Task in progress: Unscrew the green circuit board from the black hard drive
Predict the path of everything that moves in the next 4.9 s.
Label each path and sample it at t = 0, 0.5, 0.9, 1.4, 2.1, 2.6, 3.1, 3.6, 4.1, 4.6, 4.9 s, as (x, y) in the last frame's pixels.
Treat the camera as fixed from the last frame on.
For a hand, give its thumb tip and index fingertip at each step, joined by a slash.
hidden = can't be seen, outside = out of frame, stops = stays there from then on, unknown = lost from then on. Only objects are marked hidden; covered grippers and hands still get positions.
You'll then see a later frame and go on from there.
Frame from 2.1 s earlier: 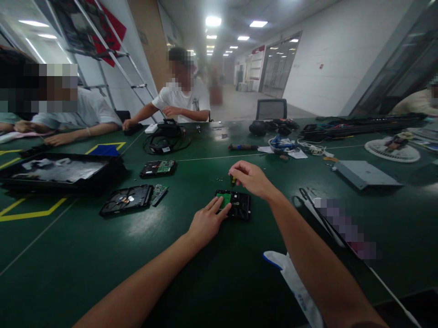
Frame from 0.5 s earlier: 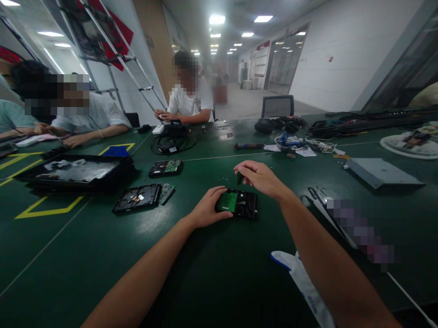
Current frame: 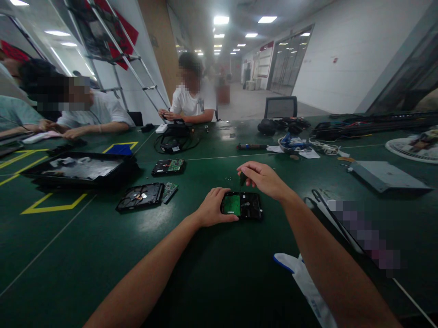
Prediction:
left hand: (236, 219)/(232, 189) (238, 213)/(233, 195) (231, 217)/(233, 198) (239, 217)/(231, 200) (242, 215)/(240, 209) (241, 214)/(236, 199) (242, 216)/(237, 200) (242, 216)/(237, 200) (242, 215)/(236, 199) (261, 225)/(251, 209) (255, 218)/(252, 205)
right hand: (243, 169)/(237, 172) (241, 169)/(235, 173) (241, 169)/(235, 172) (241, 168)/(236, 171) (241, 168)/(236, 169) (239, 169)/(238, 171) (240, 168)/(235, 170) (238, 171)/(235, 173) (240, 169)/(237, 171) (244, 165)/(242, 167) (246, 163)/(244, 166)

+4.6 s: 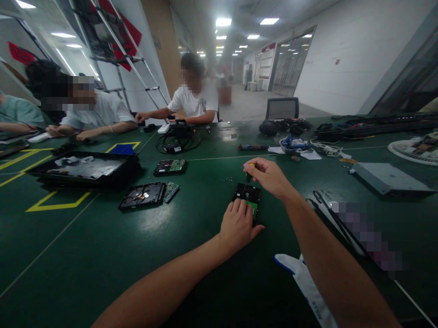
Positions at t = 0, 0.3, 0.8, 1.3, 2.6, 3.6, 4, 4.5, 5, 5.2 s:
left hand: (262, 225)/(252, 209) (256, 218)/(252, 205) (230, 222)/(243, 212) (238, 222)/(232, 195) (235, 222)/(234, 196) (234, 222)/(234, 196) (233, 222)/(234, 197) (232, 214)/(234, 196) stops
right hand: (246, 166)/(243, 168) (247, 164)/(246, 167) (245, 166)/(243, 169) (244, 167)/(242, 170) (242, 169)/(241, 172) (239, 175)/(235, 175) stops

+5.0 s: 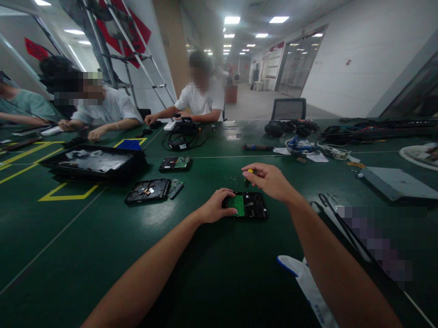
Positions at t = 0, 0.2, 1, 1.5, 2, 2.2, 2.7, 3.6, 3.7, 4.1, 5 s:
left hand: (236, 212)/(238, 195) (236, 213)/(238, 195) (236, 212)/(237, 195) (236, 212)/(237, 195) (236, 212)/(238, 195) (236, 212)/(237, 195) (237, 213)/(238, 193) (237, 218)/(238, 196) (237, 218)/(238, 196) (236, 221)/(238, 196) (241, 212)/(240, 190)

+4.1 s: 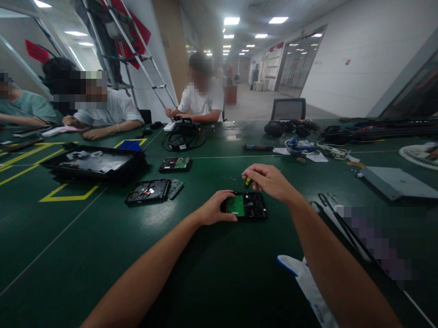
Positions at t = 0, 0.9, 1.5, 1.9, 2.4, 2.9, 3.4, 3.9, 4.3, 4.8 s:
left hand: (236, 221)/(237, 196) (240, 212)/(240, 190) stops
right hand: (247, 172)/(244, 178) (249, 167)/(248, 169) (252, 164)/(249, 168) (252, 164)/(245, 165) (249, 166)/(246, 168) (248, 168)/(249, 170) (249, 168)/(246, 171) (250, 167)/(244, 169) (250, 165)/(244, 168) (251, 164)/(247, 167)

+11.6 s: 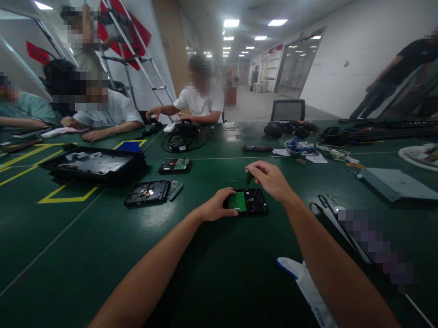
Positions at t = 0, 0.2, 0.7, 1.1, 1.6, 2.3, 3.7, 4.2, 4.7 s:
yellow and black screwdriver: (249, 178) (249, 178) (248, 178) (247, 177) (247, 178) (248, 178) (246, 170) (246, 170) (250, 168)

